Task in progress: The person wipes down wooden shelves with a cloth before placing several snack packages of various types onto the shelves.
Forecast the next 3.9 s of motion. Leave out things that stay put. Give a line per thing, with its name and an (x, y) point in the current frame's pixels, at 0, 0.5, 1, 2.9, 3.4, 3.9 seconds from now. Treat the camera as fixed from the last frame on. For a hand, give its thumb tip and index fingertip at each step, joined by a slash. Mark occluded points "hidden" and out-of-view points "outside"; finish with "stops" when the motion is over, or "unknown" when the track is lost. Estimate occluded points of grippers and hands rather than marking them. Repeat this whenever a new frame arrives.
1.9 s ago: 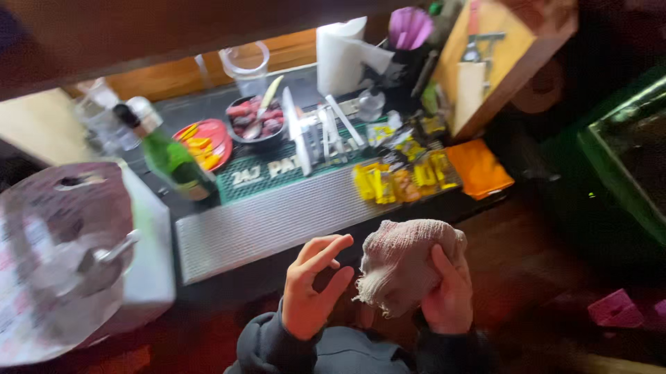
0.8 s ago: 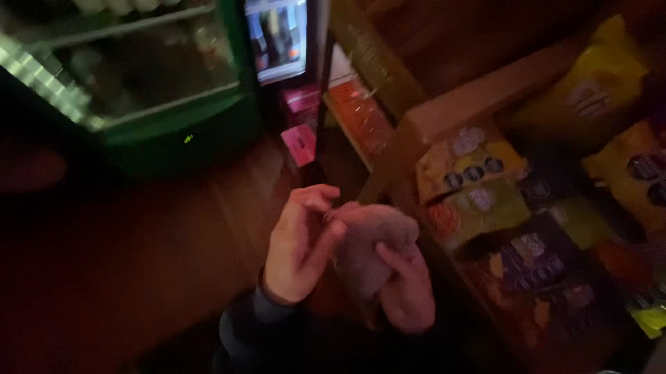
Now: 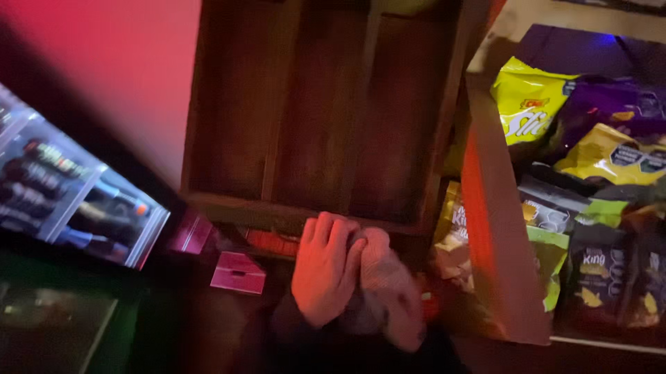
beige cleaning cloth: (377, 278) (369, 188) (405, 196) (419, 40) (371, 199) (388, 181)
left hand: (364, 244)/(357, 234) (334, 220)/(341, 210) (340, 220)/(331, 209) (437, 95)/(426, 104) (331, 224)/(323, 237) (321, 204)/(317, 224)
right hand: (392, 303)/(393, 305) (363, 203)/(367, 197) (383, 220)/(393, 221) (407, 89)/(420, 46) (365, 204)/(387, 212) (394, 160)/(402, 149)

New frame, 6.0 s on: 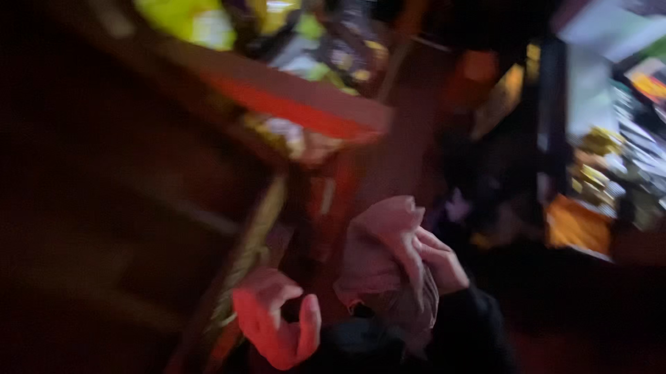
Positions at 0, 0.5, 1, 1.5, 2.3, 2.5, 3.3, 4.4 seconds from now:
beige cleaning cloth: (387, 265) (382, 231) (562, 214) (585, 140) (584, 108) stops
yellow Block chocolate bar: hidden hidden hidden hidden (598, 138) (598, 138) (583, 148) (580, 137)
yellow Block chocolate bar: hidden hidden hidden hidden (596, 150) (596, 150) (578, 160) (564, 145)
left hand: (311, 294)/(301, 287) (376, 234)/(368, 227) (588, 157)/(587, 159) (595, 116)/(617, 115) (583, 133)/(599, 135) (581, 150)/(606, 154) (571, 162)/(581, 159) (573, 147)/(577, 152)
right hand: (409, 244)/(388, 232) (413, 228)/(408, 205) (606, 234)/(609, 224) (604, 151)/(606, 158) (591, 163)/(590, 165) (583, 144)/(598, 167) (573, 146)/(595, 163) (587, 135)/(600, 158)

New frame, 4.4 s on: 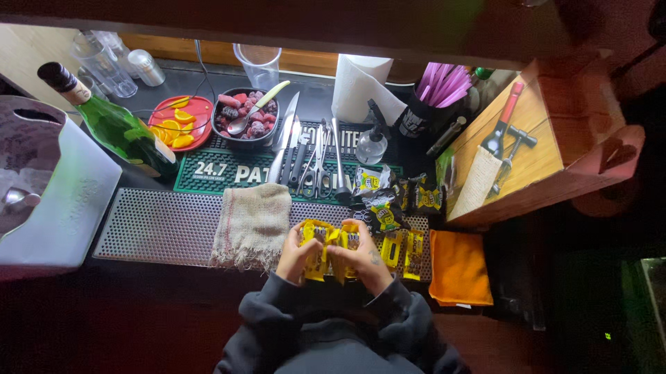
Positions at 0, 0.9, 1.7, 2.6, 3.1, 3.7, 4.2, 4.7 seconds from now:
bunch of yellow Block chocolate bars: (342, 252) (561, 342) outside outside hidden hidden hidden outside
yellow Block chocolate bar: (309, 239) hidden outside hidden hidden hidden hidden hidden
yellow Block chocolate bar: (317, 252) (501, 326) outside hidden outside hidden hidden hidden
left hand: (322, 244)/(307, 221) (503, 322)/(515, 282) outside unknown
right hand: (326, 248)/(344, 223) (566, 344)/(588, 335) outside outside unknown

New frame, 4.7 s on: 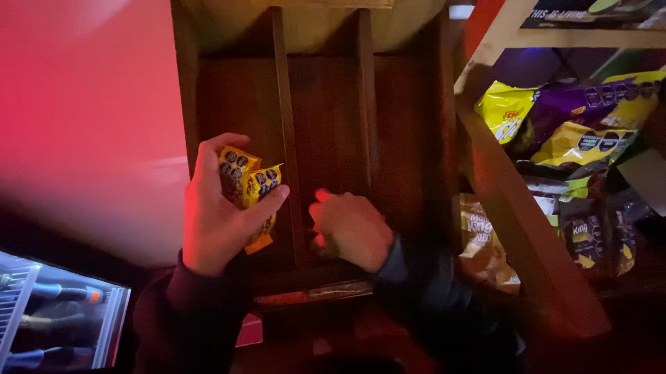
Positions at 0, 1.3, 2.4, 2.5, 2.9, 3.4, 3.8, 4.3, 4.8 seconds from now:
bunch of yellow Block chocolate bars: (325, 241) (353, 227) (340, 242) stops
yellow Block chocolate bar: (236, 172) (248, 176) (269, 176) (269, 175) (304, 181) (334, 173) (324, 196) (341, 202) (341, 202)
yellow Block chocolate bar: (261, 205) (274, 208) (289, 209) (290, 209) (330, 213) (290, 168) (323, 154) (346, 164) (339, 173)
left hand: (282, 189)/(246, 146) (297, 192)/(262, 150) (313, 202)/(283, 151) (316, 202)/(284, 151) (350, 209)/(307, 156) (302, 171)/(281, 117) (328, 170)/(324, 141) (335, 164)/(347, 148) (317, 181)/(324, 182)
right hand: (317, 244)/(323, 224) (376, 171)/(383, 170) (344, 208)/(337, 202) (338, 209)/(334, 205) (345, 209)/(335, 173) (342, 180)/(338, 145) (357, 191)/(353, 189) (345, 172)/(352, 148) (377, 177)/(381, 149)

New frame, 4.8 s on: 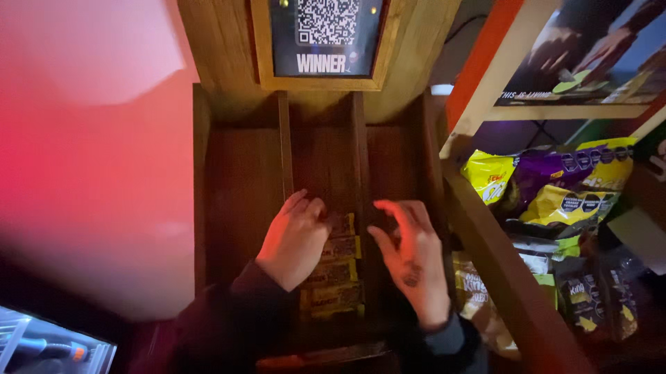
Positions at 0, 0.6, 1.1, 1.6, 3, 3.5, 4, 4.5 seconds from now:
left hand: (317, 232)/(323, 233) (329, 271)/(336, 224) outside outside outside outside outside outside
right hand: (372, 229)/(375, 203) (396, 268)/(403, 252) outside outside outside outside outside outside

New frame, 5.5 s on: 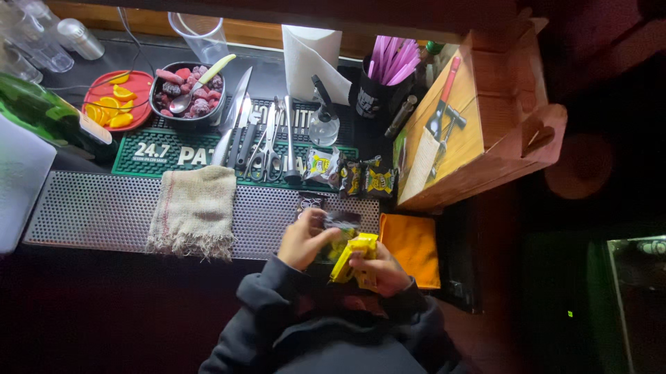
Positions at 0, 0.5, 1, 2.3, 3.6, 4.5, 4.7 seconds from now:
bunch of slim yellow snack bars: (364, 262) (381, 261) (366, 264) (527, 274) outside hidden hidden
yellow snack bar with dark label: (347, 260) (359, 251) (345, 255) (520, 294) outside hidden hidden
black Cofler chocolate packet: (310, 207) (311, 212) (287, 211) (493, 333) outside outside outside
left hand: (339, 230)/(325, 213) (328, 231)/(311, 203) (302, 238)/(274, 213) (528, 362)/(489, 290) outside outside outside
right hand: (342, 265)/(346, 250) (356, 248)/(358, 230) (343, 248)/(347, 230) (479, 270)/(468, 257) outside unknown

